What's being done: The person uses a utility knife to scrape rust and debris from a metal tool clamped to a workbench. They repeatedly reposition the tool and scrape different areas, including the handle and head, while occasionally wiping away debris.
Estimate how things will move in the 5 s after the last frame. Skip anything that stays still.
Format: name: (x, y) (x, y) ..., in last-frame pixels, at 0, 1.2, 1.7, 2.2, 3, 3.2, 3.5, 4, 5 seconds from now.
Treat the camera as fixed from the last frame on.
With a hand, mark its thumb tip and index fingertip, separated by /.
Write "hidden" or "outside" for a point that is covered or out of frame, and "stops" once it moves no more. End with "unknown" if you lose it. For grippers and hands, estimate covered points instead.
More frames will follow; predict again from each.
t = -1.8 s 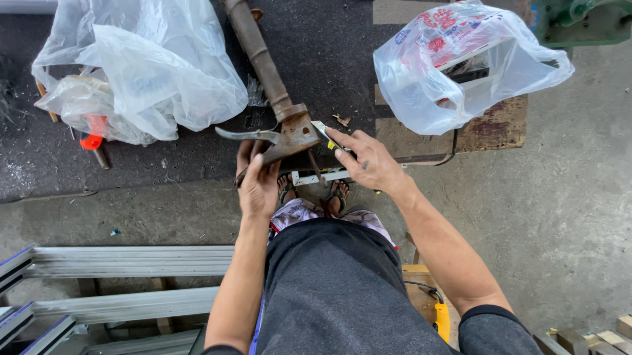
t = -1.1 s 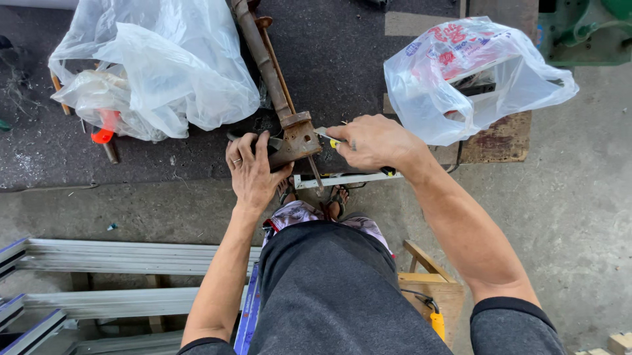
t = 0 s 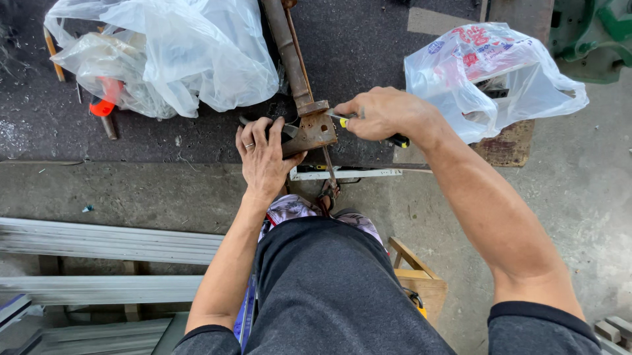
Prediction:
rusty metal caulking gun: (307, 105) (308, 105) (307, 106) (341, 108) (380, 112) (382, 116) (380, 111) (379, 118) (343, 95)
yellow and black utility knife: (350, 124) (351, 132) (380, 192) (413, 199) (430, 188) (439, 204) (432, 199) (495, 155) (424, 134)
left hand: (303, 158)/(281, 120) (303, 157)/(280, 119) (301, 158)/(280, 116) (346, 174)/(329, 135) (369, 185)/(360, 132) (374, 188)/(358, 133) (378, 185)/(364, 135) (372, 194)/(354, 137) (332, 168)/(340, 141)
right hand: (354, 124)/(338, 109) (354, 133)/(339, 119) (379, 193)/(363, 172) (401, 196)/(418, 155) (419, 190)/(430, 136) (428, 210)/(435, 157) (422, 202)/(437, 145) (439, 148)/(483, 97) (401, 146)/(442, 105)

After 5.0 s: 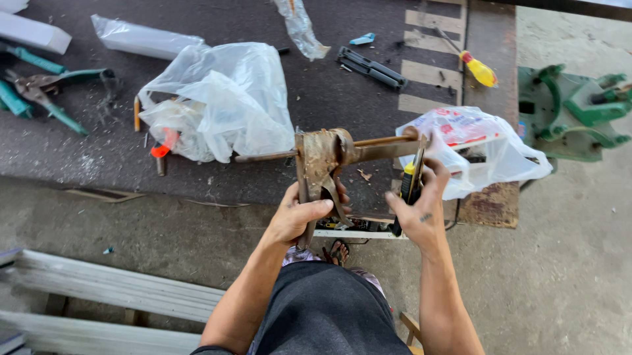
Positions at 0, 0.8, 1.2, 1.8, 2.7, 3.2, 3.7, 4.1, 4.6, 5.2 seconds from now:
rusty metal caulking gun: (341, 148) (336, 176) (338, 171) (338, 170) (336, 167) (337, 167) stops
yellow and black utility knife: (409, 183) (345, 210) (325, 202) (323, 202) (328, 207) (317, 199) (315, 197) (325, 215) (330, 220) (335, 215)
left hand: (329, 203)/(339, 184) (353, 223)/(348, 212) (346, 221)/(337, 215) (344, 218)/(336, 211) (337, 215)/(332, 208) (336, 213)/(332, 208) (337, 213)/(332, 207) (343, 217)/(332, 210) (341, 218)/(332, 210) (339, 212)/(331, 210)
right hand: (390, 192)/(422, 161) (345, 216)/(336, 189) (328, 210)/(321, 182) (324, 209)/(320, 181) (323, 208)/(315, 180) (318, 206)/(310, 178) (318, 206)/(310, 178) (323, 219)/(310, 189) (326, 217)/(311, 188) (331, 217)/(314, 193)

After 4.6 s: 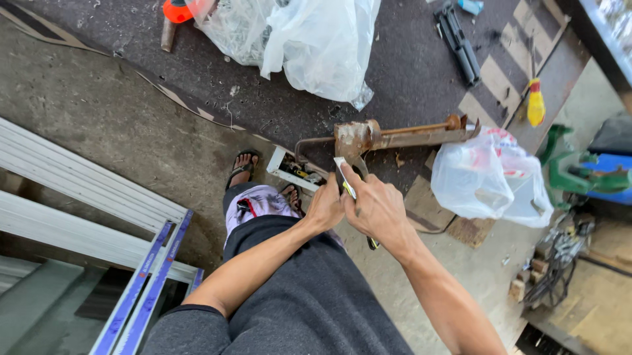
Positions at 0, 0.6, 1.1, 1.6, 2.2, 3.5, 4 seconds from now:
yellow and black utility knife: (351, 193) (359, 191) (355, 189) (357, 176) (377, 179) (349, 175) (364, 198)
left hand: (351, 190)/(341, 176) (352, 183)/(341, 176) (352, 188)/(340, 178) (358, 185)/(343, 180) (345, 187)/(332, 184) (320, 152)/(317, 145) (329, 183)/(322, 187)
right hand: (348, 189)/(343, 150) (352, 191)/(346, 158) (350, 196)/(344, 159) (350, 188)/(346, 156) (368, 182)/(374, 145) (343, 172)/(350, 144) (355, 189)/(367, 163)

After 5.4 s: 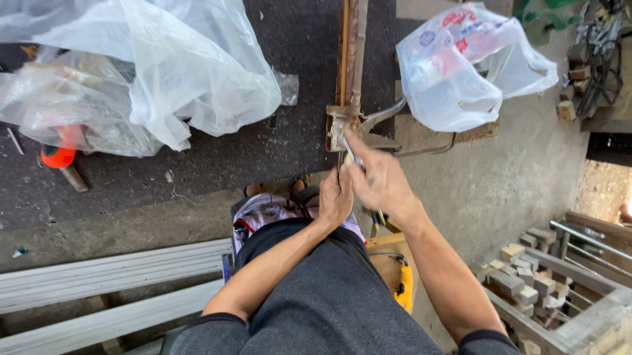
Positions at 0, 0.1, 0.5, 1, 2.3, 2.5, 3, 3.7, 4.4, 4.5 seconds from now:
yellow and black utility knife: (358, 170) (350, 180) (349, 176) (353, 175) (346, 180) (345, 169) (342, 166) (346, 168) (341, 181) (343, 164)
left hand: (350, 162)/(353, 167) (356, 167)/(353, 165) (357, 170)/(353, 164) (358, 169)/(351, 160) (347, 159)/(351, 165) (348, 160)/(351, 163) (351, 162)/(348, 164) (351, 163)/(350, 167) (359, 171)/(351, 168) (354, 167)/(349, 165)
right hand: (351, 167)/(348, 137) (344, 174)/(339, 142) (347, 179)/(342, 147) (347, 170)/(347, 141) (343, 175)/(343, 146) (343, 172)/(343, 143) stops

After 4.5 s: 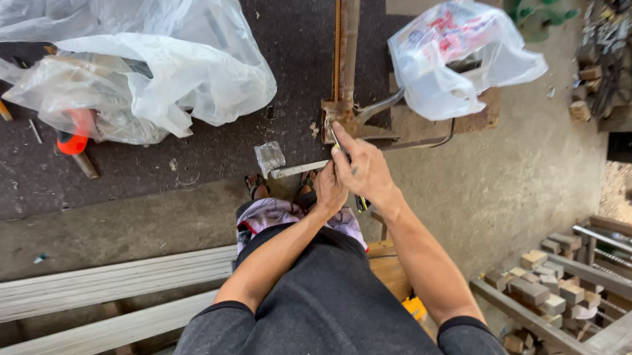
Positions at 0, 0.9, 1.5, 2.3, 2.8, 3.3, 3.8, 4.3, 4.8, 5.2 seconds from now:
yellow and black utility knife: (341, 154) (339, 169) (340, 160) (342, 163) (341, 172) (369, 171) (359, 153) (360, 141) (366, 138) (350, 141)
left hand: (352, 158)/(348, 157) (360, 162)/(348, 150) (353, 155)/(346, 152) (353, 155)/(348, 150) (355, 161)/(347, 157) (339, 155)/(340, 166) (335, 153)/(332, 165) (334, 150)/(331, 161) stops
right hand: (339, 160)/(338, 131) (334, 162)/(333, 133) (335, 161)/(334, 132) (336, 162)/(335, 131) (336, 166)/(338, 136) (362, 172)/(351, 143) (356, 157)/(336, 136) (357, 149)/(332, 132) (356, 145)/(330, 128) (347, 146)/(324, 125)

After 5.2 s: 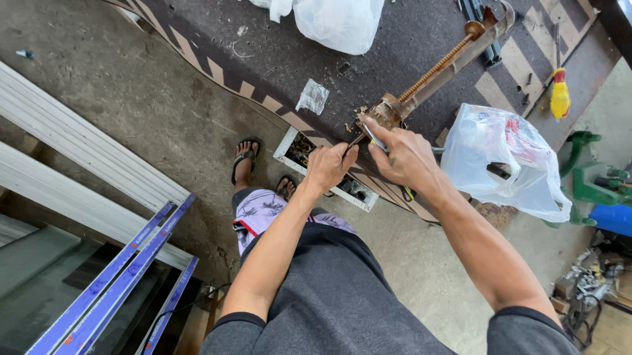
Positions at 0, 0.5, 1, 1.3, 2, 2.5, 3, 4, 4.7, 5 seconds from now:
rusty metal caulking gun: (397, 106) (398, 106) (400, 104) (404, 106) (417, 88) (384, 104) (378, 116) stops
yellow and black utility knife: (380, 148) (379, 148) (399, 192) (397, 193) (399, 165) (382, 185) (364, 171) (360, 163) (358, 162) (357, 157)
left hand: (361, 145)/(348, 156) (362, 144)/(348, 155) (356, 150)/(348, 154) (360, 151)/(354, 154) (371, 141)/(359, 148) (346, 157)/(338, 167) (362, 169)/(360, 169) (363, 174)/(364, 167) (366, 184)/(367, 172) (368, 169)/(380, 175)
right hand: (375, 150)/(372, 119) (373, 152)/(368, 123) (388, 184)/(404, 152) (388, 182)/(404, 150) (393, 162)/(404, 133) (379, 171)/(392, 144) (364, 166)/(379, 139) (358, 162)/(378, 141) (357, 159)/(380, 146) (361, 149)/(385, 140)

